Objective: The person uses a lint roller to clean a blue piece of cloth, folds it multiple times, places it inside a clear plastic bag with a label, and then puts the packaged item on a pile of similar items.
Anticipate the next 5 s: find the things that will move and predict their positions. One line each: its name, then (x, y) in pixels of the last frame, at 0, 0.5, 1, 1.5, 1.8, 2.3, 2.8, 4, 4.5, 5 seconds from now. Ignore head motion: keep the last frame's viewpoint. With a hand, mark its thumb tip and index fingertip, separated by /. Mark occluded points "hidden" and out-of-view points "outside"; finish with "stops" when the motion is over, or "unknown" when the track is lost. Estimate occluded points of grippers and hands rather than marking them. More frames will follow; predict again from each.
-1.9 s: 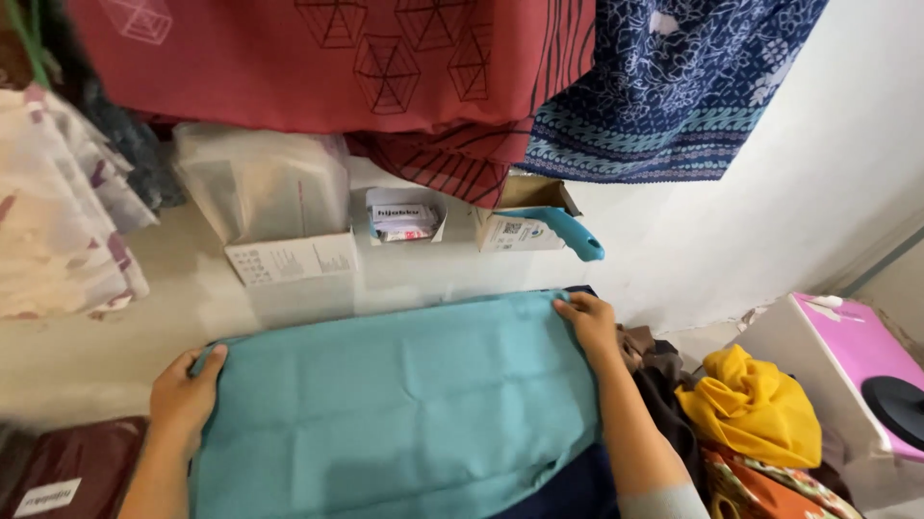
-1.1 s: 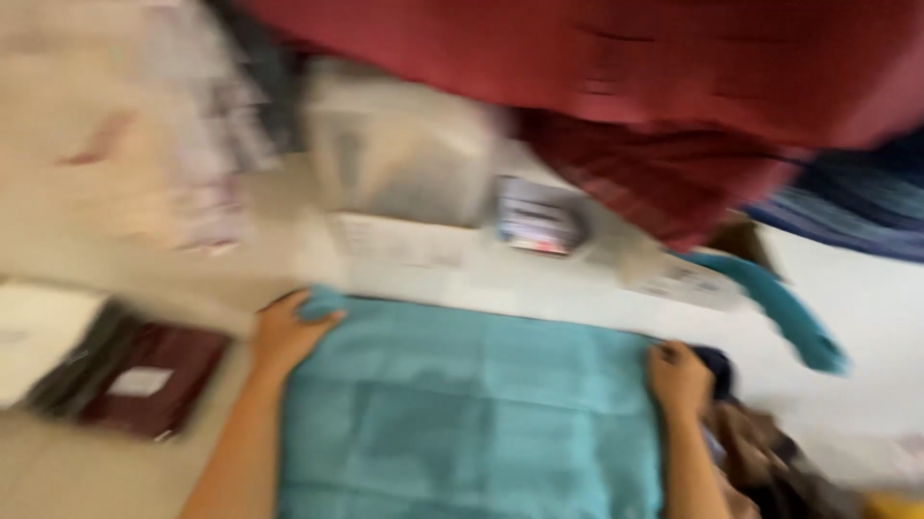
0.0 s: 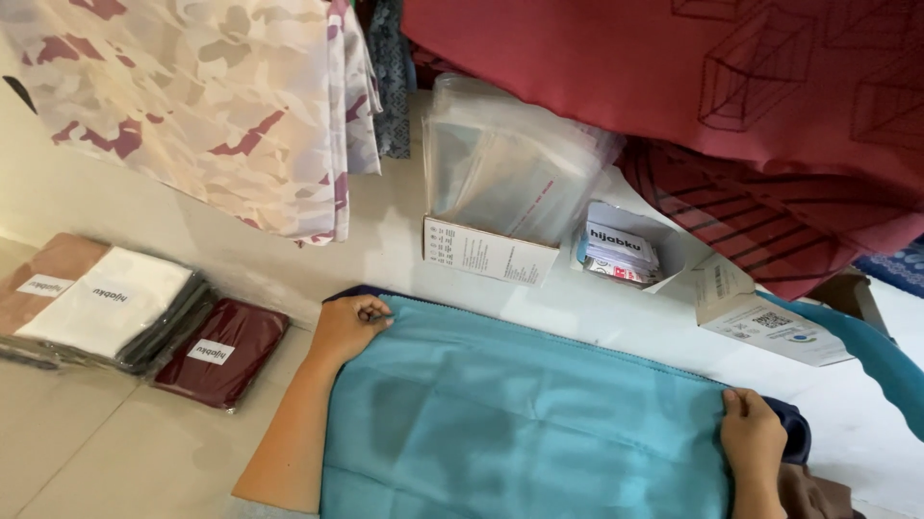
light blue cloth: (527, 428) (524, 432) (516, 439) (521, 432) (523, 426) (527, 500) hidden (517, 490) (505, 475) (501, 496)
left hand: (387, 324)/(385, 313) (385, 313)/(378, 306) (383, 314)/(377, 307) (376, 309)/(369, 303) (378, 304)/(369, 297) (330, 316)/(330, 297) unknown
right hand: (732, 398)/(729, 403) (724, 397)/(723, 401) (718, 412)/(726, 412) (736, 399)/(733, 398) (745, 397)/(739, 400) (830, 438)/(818, 432) unknown

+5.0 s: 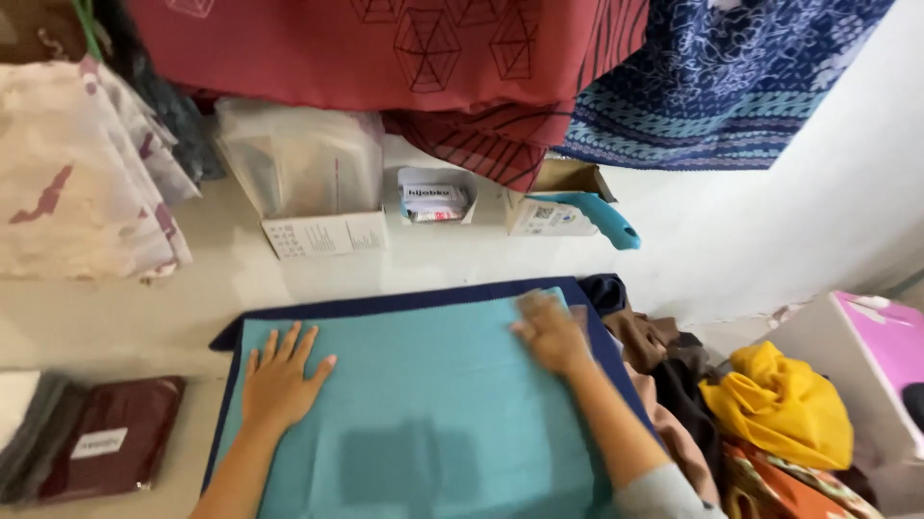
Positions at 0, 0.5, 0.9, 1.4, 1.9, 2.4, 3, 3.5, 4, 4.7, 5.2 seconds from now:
light blue cloth: (419, 415) (418, 462) stops
blue-handled lint roller: (595, 212) (595, 212) (595, 212) (595, 212) (560, 181) (356, 495) (292, 425) (361, 404) (338, 358) (402, 321) (498, 485)
left hand: (331, 361)/(308, 327) (157, 461)/(166, 453) outside outside outside outside/(196, 497) (217, 515)/(201, 491) (290, 419)/(269, 389) (288, 430)/(265, 399) stops
right hand: (510, 328)/(518, 300) (637, 437)/(644, 445) (618, 480)/(640, 447) (651, 408)/(669, 395) (594, 188)/(599, 170) outside/(388, 495) (328, 471)/(323, 434) (385, 456)/(382, 418) (365, 406)/(362, 371) (416, 360)/(422, 330) outside/(528, 510)

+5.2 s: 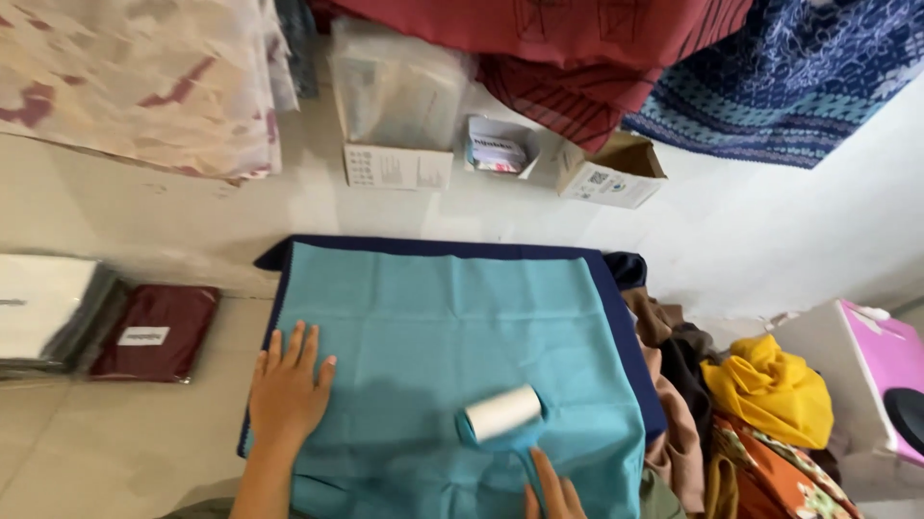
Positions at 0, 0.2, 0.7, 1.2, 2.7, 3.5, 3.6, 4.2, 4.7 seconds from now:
light blue cloth: (455, 383) (455, 383) (455, 383) (455, 383) (455, 383) (455, 383) (455, 383) (455, 383) (449, 324)
blue-handled lint roller: (508, 425) (531, 397) (490, 280) (565, 390) (584, 262) (654, 150) (649, 167) (654, 187) (654, 187)
left hand: (332, 360)/(309, 330) (331, 360)/(308, 329) (329, 363)/(306, 331) (331, 364)/(307, 333) (322, 370)/(299, 335) (323, 363)/(301, 333) (322, 365)/(300, 334) (321, 272)/(312, 259) (311, 273)/(304, 268)
right hand: (527, 481)/(535, 447) (546, 453)/(552, 416) (496, 316)/(506, 290) (579, 441)/(591, 407) (597, 285)/(606, 265) (677, 181)/(677, 155) (695, 172)/(682, 151) (570, 275)/(595, 272) (589, 273)/(591, 274)

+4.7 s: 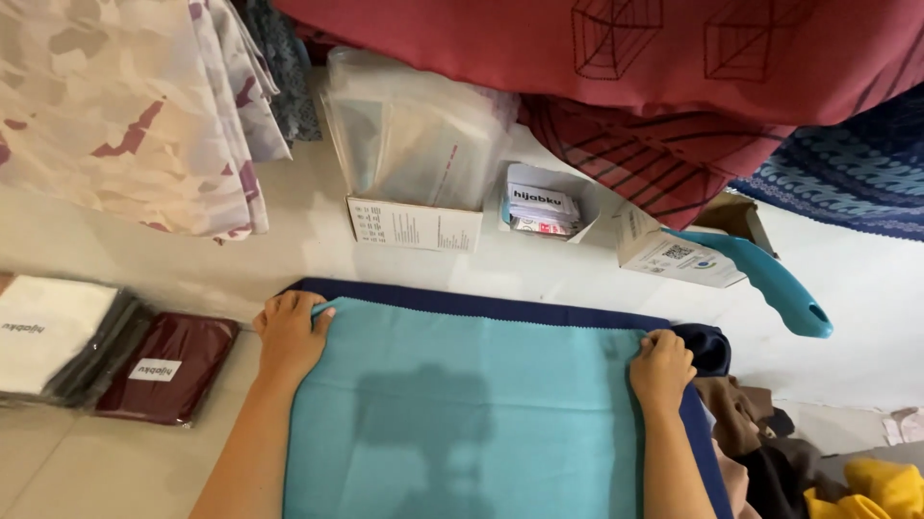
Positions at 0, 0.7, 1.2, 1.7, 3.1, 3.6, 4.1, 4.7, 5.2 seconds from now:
light blue cloth: (465, 418) outside outside outside (490, 496) (464, 407) (468, 424) stops
left hand: (330, 313)/(324, 306) (262, 395)/(257, 378) outside outside (237, 297)/(221, 281) (329, 281)/(317, 279) (301, 361)/(289, 327) (303, 441)/(291, 399) outside
right hand: (647, 339)/(650, 342) (732, 444)/(737, 438) outside outside (814, 353)/(826, 359) (646, 317)/(654, 324) (692, 395)/(702, 390) outside/(721, 516) outside

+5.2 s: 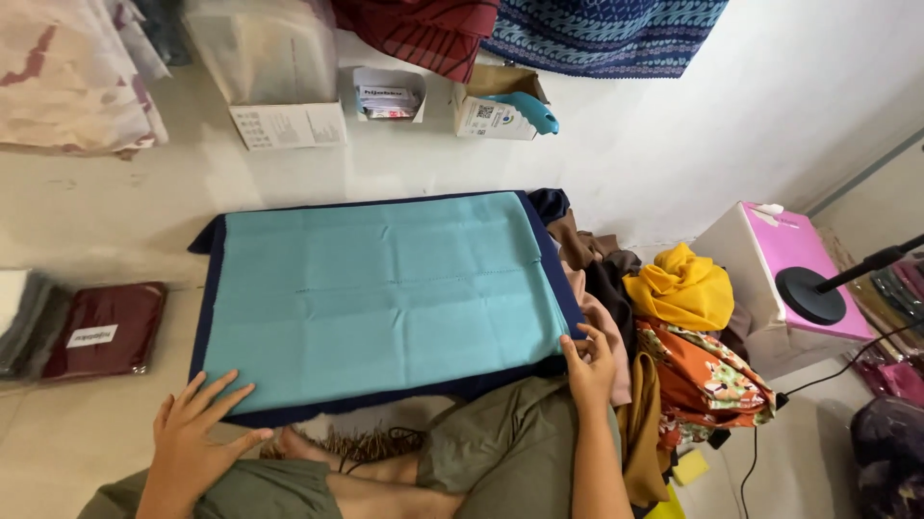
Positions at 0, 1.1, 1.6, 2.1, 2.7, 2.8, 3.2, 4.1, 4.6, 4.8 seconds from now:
light blue cloth: (387, 300) (392, 298) (393, 297) (390, 294) (387, 287) (387, 286) (386, 268) stops
left hand: (272, 436)/(253, 391) (237, 418)/(237, 400) (223, 412)/(226, 399) (216, 391)/(214, 379) (195, 360)/(195, 361) (198, 355)/(194, 363) (190, 295)/(189, 298) (225, 235)/(213, 248) (224, 235)/(212, 244) (225, 239)/(212, 241)
right hand: (563, 340)/(577, 327) (574, 342)/(578, 359) (573, 345)/(565, 339) (560, 355)/(559, 341) (566, 339)/(564, 335) (568, 337)/(565, 334) (583, 282)/(580, 285) (513, 205)/(517, 209) (512, 213)/(519, 208) (511, 217)/(516, 212)

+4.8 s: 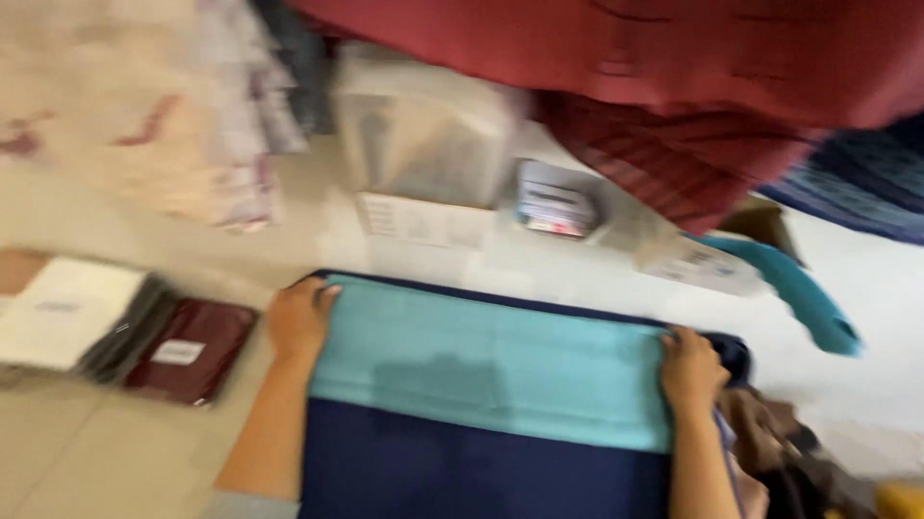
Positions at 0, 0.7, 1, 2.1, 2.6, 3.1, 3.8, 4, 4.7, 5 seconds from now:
light blue cloth: (491, 363) (494, 365) (490, 368) (489, 471) (490, 486) stops
blue-handled lint roller: (787, 284) (787, 284) (787, 284) (787, 284) (787, 284) (787, 284) (787, 284) (765, 250) (398, 485) (341, 403)
left hand: (334, 292)/(322, 289) (335, 285)/(336, 272) (316, 285)/(325, 274) (242, 476)/(252, 482) (345, 458)/(341, 412) (353, 395)/(346, 354) (333, 448)/(332, 405) (342, 447)/(336, 397) (303, 441)/(298, 400) (293, 440)/(297, 396)
right hand: (667, 340)/(673, 334) (673, 338)/(670, 331) (691, 343)/(687, 336) outside (637, 496)/(633, 454) (637, 433)/(653, 400) (866, 361)/(828, 344) (804, 259)/(839, 239) outside/(434, 488) (386, 444)/(378, 407)

